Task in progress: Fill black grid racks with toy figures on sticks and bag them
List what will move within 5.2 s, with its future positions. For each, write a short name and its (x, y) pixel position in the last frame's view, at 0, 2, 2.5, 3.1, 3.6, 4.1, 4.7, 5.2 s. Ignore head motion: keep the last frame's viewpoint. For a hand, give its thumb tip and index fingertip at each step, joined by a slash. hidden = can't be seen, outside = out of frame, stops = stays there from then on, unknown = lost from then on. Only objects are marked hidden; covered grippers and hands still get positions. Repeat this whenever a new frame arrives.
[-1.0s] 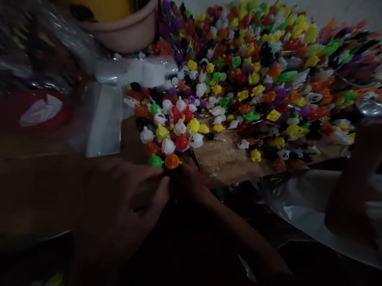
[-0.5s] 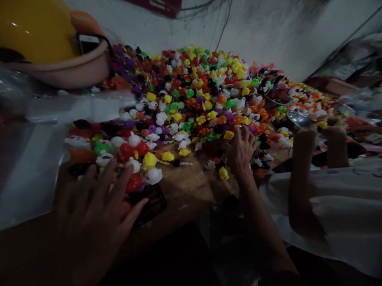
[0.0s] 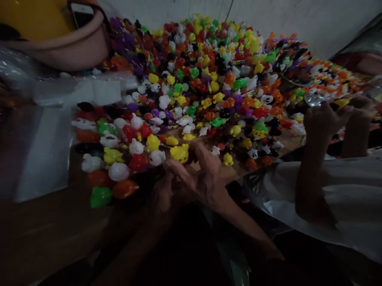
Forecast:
yellow bear toy on a stick with purple collar: (180, 153) (143, 180) (137, 175) stops
white toy on a stick with red collar: hidden hidden hidden hidden (136, 226) (119, 239) (111, 234) (87, 264)
yellow bear toy on a stick with white collar: hidden hidden hidden (219, 125) (177, 166) (178, 160) (173, 158) (165, 152)
left hand: (188, 182)/(186, 169) (115, 184)/(119, 169) (164, 208)/(172, 196) (209, 154)/(214, 146) (147, 222)/(149, 213) (128, 232)/(132, 223) (125, 221)/(128, 217) (102, 237)/(118, 221)
right hand: (166, 159)/(176, 149) (147, 180)/(150, 177) (182, 163)/(178, 155) (220, 131)/(217, 117) (181, 170)/(178, 153) (185, 164)/(186, 153) (162, 173)/(163, 171) (156, 172)/(160, 170)

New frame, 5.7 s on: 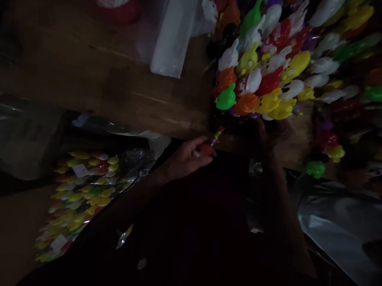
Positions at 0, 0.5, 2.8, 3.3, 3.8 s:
white toy on a stick with red collar: (201, 151) (196, 168) hidden (217, 108) (217, 108)
red toy on a stick: (325, 139) (325, 139) (325, 139) (351, 156) outside
green toy on a stick: (315, 168) (315, 168) (315, 168) (315, 168) (304, 170)
left hand: (213, 157)/(216, 146) (200, 165)/(218, 131) unknown
right hand: (254, 116)/(254, 114) (234, 159)/(230, 141) (220, 138)/(221, 131) (325, 119)/(324, 119) outside

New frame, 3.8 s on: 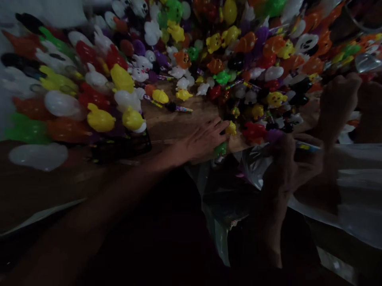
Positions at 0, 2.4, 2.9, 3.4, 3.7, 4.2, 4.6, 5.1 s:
red toy on a stick: (254, 132) (120, 155) (121, 147) (104, 142) (95, 143) (95, 143) hidden hidden
green toy on a stick: (220, 150) hidden hidden (10, 204) (76, 175) (138, 145) (123, 143) (134, 132)
right hand: (282, 136)/(281, 136) (126, 179)/(124, 162) (124, 167)/(121, 164) (103, 152)/(107, 149) (128, 180)/(123, 173) (149, 165)/(149, 164) (153, 158)/(152, 149) (143, 148)/(146, 151)

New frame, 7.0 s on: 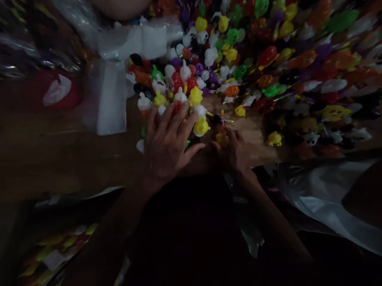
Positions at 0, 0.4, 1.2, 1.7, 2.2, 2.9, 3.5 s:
yellow toy on a stick with orange collar: (221, 139) (216, 141) (218, 137) (204, 146) hidden hidden hidden
left hand: (201, 143)/(202, 113) (195, 141)/(195, 126) (190, 139)/(194, 125) (190, 136)/(196, 125) (215, 136)/(215, 124) (207, 133)/(209, 127) (201, 132)/(206, 125)
right hand: (218, 137)/(226, 128) (218, 126)/(214, 123) (202, 147)/(202, 147) (203, 150)/(201, 154) (205, 150)/(198, 144) (263, 84)/(259, 77) (213, 137)/(210, 125)

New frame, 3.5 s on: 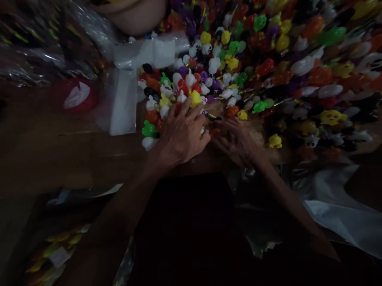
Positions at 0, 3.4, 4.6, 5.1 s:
clear plastic bag: hidden (99, 89) (61, 71) (36, 40)
left hand: (206, 131)/(211, 125) (110, 112)/(117, 109) outside outside
right hand: (217, 137)/(214, 126) (95, 78)/(107, 78) outside outside

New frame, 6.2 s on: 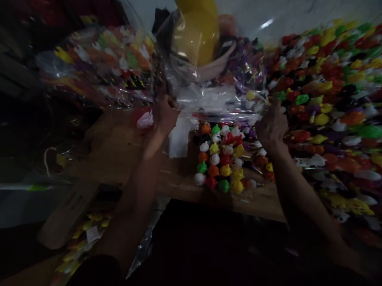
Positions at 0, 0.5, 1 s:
clear plastic bag: (215, 75) (229, 117) (228, 127)
left hand: (179, 105)/(174, 104) (204, 104)/(200, 109) (198, 128)/(202, 130)
right hand: (261, 109)/(262, 103) (258, 113)/(259, 121) (247, 142)/(244, 140)

